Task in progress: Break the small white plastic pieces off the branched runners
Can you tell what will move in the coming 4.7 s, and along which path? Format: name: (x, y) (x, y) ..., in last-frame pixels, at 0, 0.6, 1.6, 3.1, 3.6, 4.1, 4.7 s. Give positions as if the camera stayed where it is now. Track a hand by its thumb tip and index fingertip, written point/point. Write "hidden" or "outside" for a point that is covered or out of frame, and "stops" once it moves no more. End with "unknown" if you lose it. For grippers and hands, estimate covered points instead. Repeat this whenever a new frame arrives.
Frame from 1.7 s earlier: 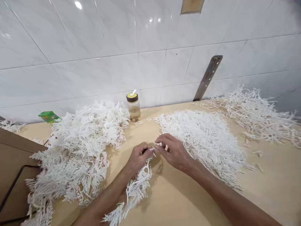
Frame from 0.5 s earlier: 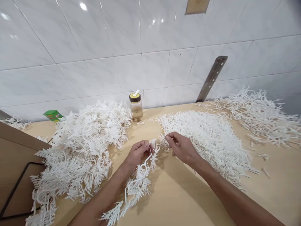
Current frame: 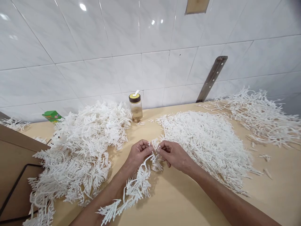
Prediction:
left hand: (155, 148)/(151, 147) (153, 145)/(151, 150) (154, 145)/(151, 151) (153, 144)/(150, 150) (151, 142)/(149, 150) (154, 145)/(151, 152) (154, 145)/(151, 152)
right hand: (156, 151)/(160, 153) (155, 150)/(156, 154) (156, 152)/(156, 153) (157, 152)/(159, 155) (170, 135)/(164, 141) (155, 148)/(157, 153) (155, 150)/(158, 155)

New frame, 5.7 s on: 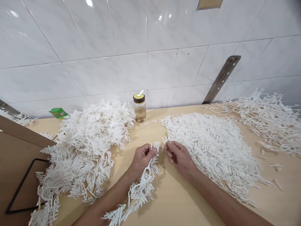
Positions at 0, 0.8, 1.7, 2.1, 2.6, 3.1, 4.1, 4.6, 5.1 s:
white branched plastic runner: (142, 187) (145, 189) (146, 189) (146, 189) (144, 186) (144, 190) (145, 191) (146, 194) (146, 194)
right hand: (168, 141)/(167, 147) (159, 151)/(159, 155) (157, 154)/(159, 156) (159, 152)/(162, 156) (166, 143)/(166, 141) (159, 151)/(159, 154) (165, 145)/(163, 148) (159, 149)/(162, 155) (159, 152)/(161, 155)

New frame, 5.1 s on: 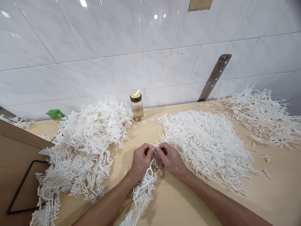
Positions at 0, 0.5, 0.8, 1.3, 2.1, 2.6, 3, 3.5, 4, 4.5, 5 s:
left hand: (154, 148)/(155, 152) (154, 147)/(154, 152) (155, 147)/(155, 151) (154, 143)/(151, 151) (157, 148)/(157, 149) (158, 150)/(156, 148) (157, 153)/(154, 149) (155, 154)/(156, 157) (151, 153)/(153, 156) (156, 155)/(155, 157) (157, 150)/(156, 153)
right hand: (156, 149)/(158, 152) (156, 150)/(158, 154) (156, 150)/(157, 154) (155, 153)/(154, 156) (160, 145)/(159, 144) (158, 148)/(157, 149) (159, 150)/(157, 153) (160, 150)/(157, 153) (158, 149)/(157, 153) (170, 139)/(167, 141) (159, 149)/(156, 151)

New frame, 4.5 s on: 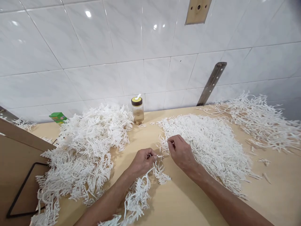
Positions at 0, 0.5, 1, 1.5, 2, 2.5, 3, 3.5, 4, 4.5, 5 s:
white branched plastic runner: (140, 192) (141, 192) (140, 192) (136, 193) (135, 192) (135, 175) (133, 165) (131, 156) stops
left hand: (157, 158)/(156, 160) (157, 153)/(156, 156) (158, 156)/(155, 160) (153, 147)/(152, 151) (152, 148)/(151, 151) (125, 130)/(126, 130) (163, 163)/(158, 158) (159, 152)/(156, 158) (156, 152)/(153, 160) stops
right hand: (170, 142)/(168, 144) (159, 152)/(157, 154) (166, 147)/(164, 152) (157, 158)/(153, 151) (155, 164)/(154, 163) (157, 149)/(163, 157) (159, 149)/(158, 153) (158, 150)/(158, 152) (156, 151)/(157, 156) (157, 153)/(156, 151) (159, 150)/(157, 154)

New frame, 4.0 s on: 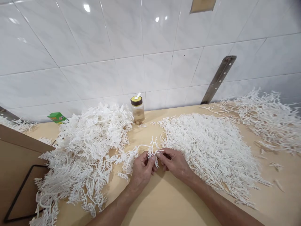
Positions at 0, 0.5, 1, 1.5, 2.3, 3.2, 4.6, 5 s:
right hand: (157, 154)/(158, 159) (158, 156)/(157, 153) (159, 154)/(158, 157) (161, 153)/(159, 156) (159, 152)/(159, 155) (160, 153)/(160, 155) (162, 153)/(161, 156) (159, 155)/(157, 157)

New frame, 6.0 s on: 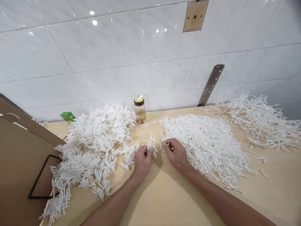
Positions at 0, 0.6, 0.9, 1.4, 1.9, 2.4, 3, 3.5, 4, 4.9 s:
right hand: (164, 144)/(164, 146) (159, 149)/(156, 151) (158, 151)/(156, 153) (157, 153)/(157, 156) (157, 151)/(157, 155) (167, 142)/(165, 141) (155, 152)/(154, 157) (155, 153)/(155, 156) (154, 152)/(156, 157) (163, 143)/(165, 145)

